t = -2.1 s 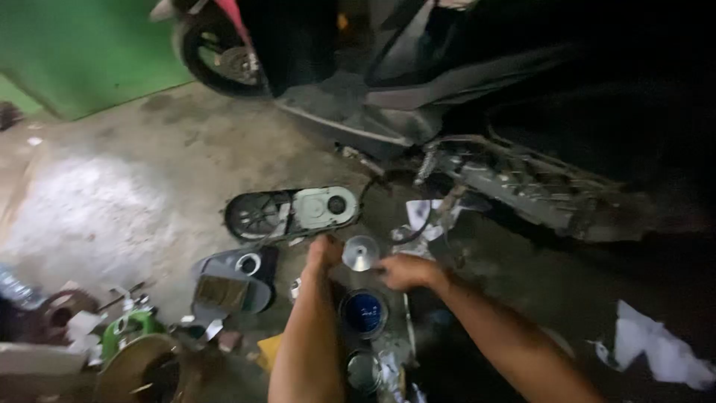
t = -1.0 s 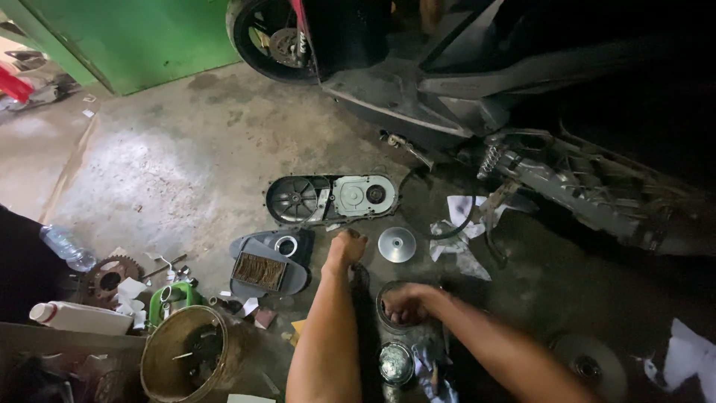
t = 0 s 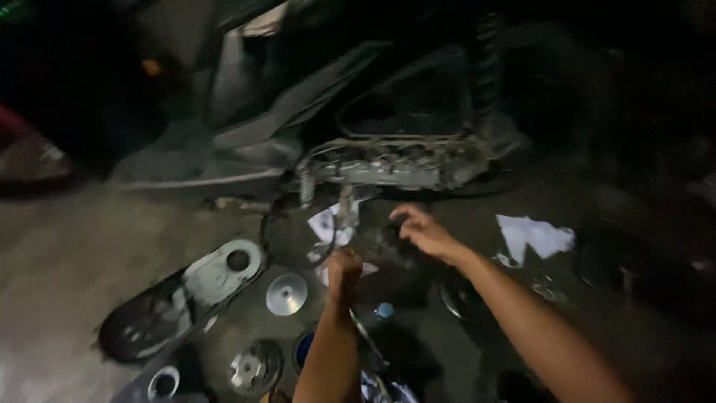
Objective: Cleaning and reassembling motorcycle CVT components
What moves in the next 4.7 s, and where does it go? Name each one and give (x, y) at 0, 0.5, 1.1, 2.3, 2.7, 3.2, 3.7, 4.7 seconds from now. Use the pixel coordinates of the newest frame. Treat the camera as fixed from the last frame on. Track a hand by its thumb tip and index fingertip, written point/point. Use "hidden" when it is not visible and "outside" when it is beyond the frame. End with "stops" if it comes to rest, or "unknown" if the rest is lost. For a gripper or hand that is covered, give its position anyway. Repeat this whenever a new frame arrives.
left hand: (357, 254)/(353, 256) (374, 223)/(369, 235) (375, 208)/(370, 219) (296, 147)/(278, 155) (297, 148)/(282, 152) (354, 179)/(353, 172) (378, 201)/(367, 167) (376, 198)/(363, 169)
right hand: (404, 231)/(393, 215) (454, 198)/(439, 169) (433, 193)/(430, 161) (429, 181)/(411, 171) (425, 186)/(410, 162) (428, 188)/(411, 166) (429, 188)/(412, 161) (423, 192)/(418, 162)

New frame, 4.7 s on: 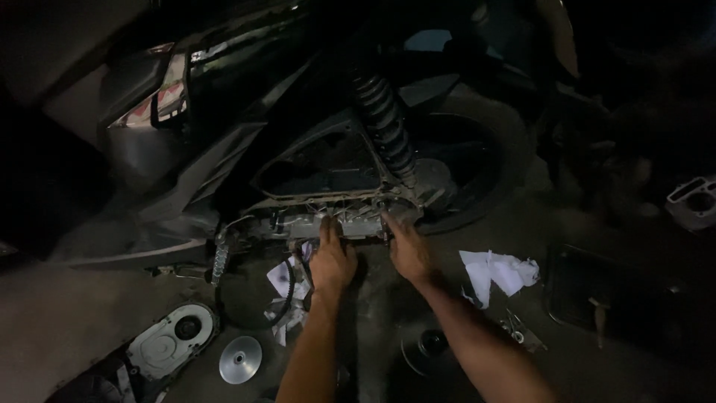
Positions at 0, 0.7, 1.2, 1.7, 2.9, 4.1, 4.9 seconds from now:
right hand: (395, 242)/(387, 212) (395, 232)/(376, 207) (396, 222)/(386, 203) (385, 215)/(384, 204) (377, 225)/(381, 219) (372, 218)/(386, 207) (403, 211)/(385, 220)

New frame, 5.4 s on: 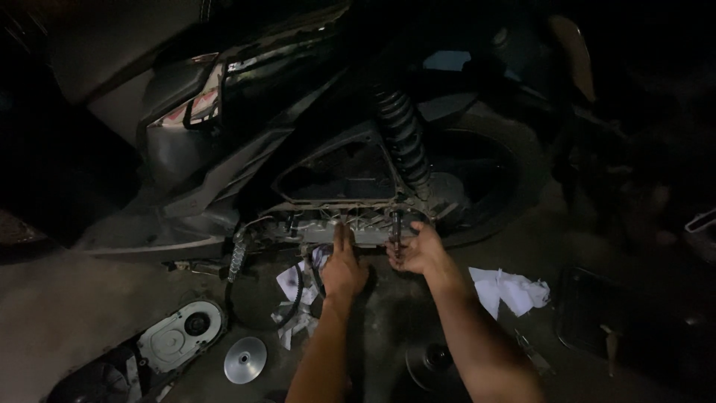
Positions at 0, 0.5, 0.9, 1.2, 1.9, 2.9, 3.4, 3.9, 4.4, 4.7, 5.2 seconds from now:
right hand: (411, 222)/(394, 238) (411, 230)/(402, 223) (409, 249)/(393, 236) (400, 249)/(390, 237) (408, 249)/(409, 229) (417, 218)/(397, 228) (373, 231)/(384, 221) (381, 231)/(391, 213) (388, 224)/(400, 219) (421, 216)/(405, 221) (414, 222)/(405, 225)

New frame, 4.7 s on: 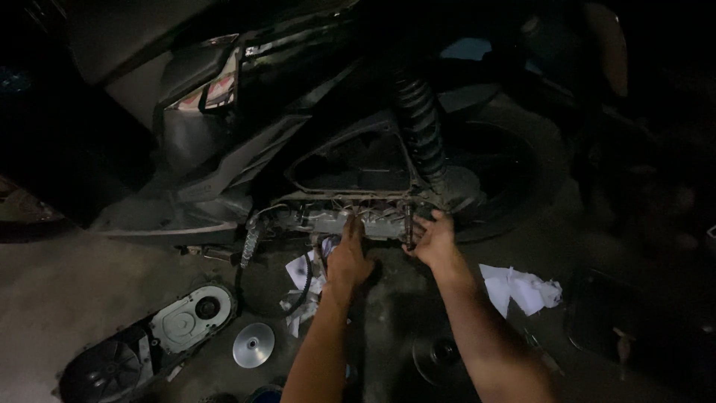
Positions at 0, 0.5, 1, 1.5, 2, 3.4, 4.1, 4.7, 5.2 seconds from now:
right hand: (432, 209)/(416, 214) (425, 215)/(416, 218) (427, 216)/(407, 218) (422, 217)/(403, 222) (419, 213)/(409, 228) (405, 230)/(411, 209) (400, 231)/(402, 217) (419, 213)/(411, 222) (428, 220)/(420, 216)

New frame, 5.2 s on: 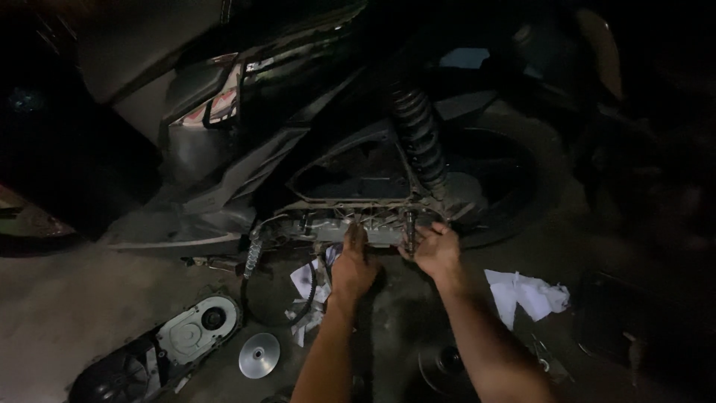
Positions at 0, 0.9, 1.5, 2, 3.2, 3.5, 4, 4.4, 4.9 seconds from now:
right hand: (431, 228)/(423, 224) (408, 225)/(400, 234) (394, 241)/(406, 219) (402, 235)/(405, 227) (402, 233)/(410, 216) (399, 224)/(409, 226) (429, 219)/(419, 226) (421, 224)/(406, 240) (392, 244)/(413, 220)

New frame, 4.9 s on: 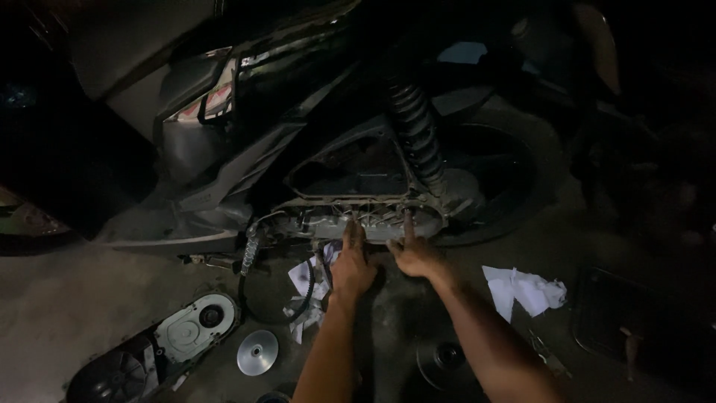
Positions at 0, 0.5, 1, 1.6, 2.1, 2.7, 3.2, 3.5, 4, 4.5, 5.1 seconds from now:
right hand: (388, 242)/(409, 218) (392, 228)/(403, 212) (402, 260)/(404, 229) (414, 271)/(408, 229) (414, 271)/(404, 233) (411, 259)/(413, 215) (417, 244)/(402, 244) (413, 233)/(400, 245) (410, 256)/(403, 233) (423, 242)/(407, 238) (419, 250)/(404, 223)

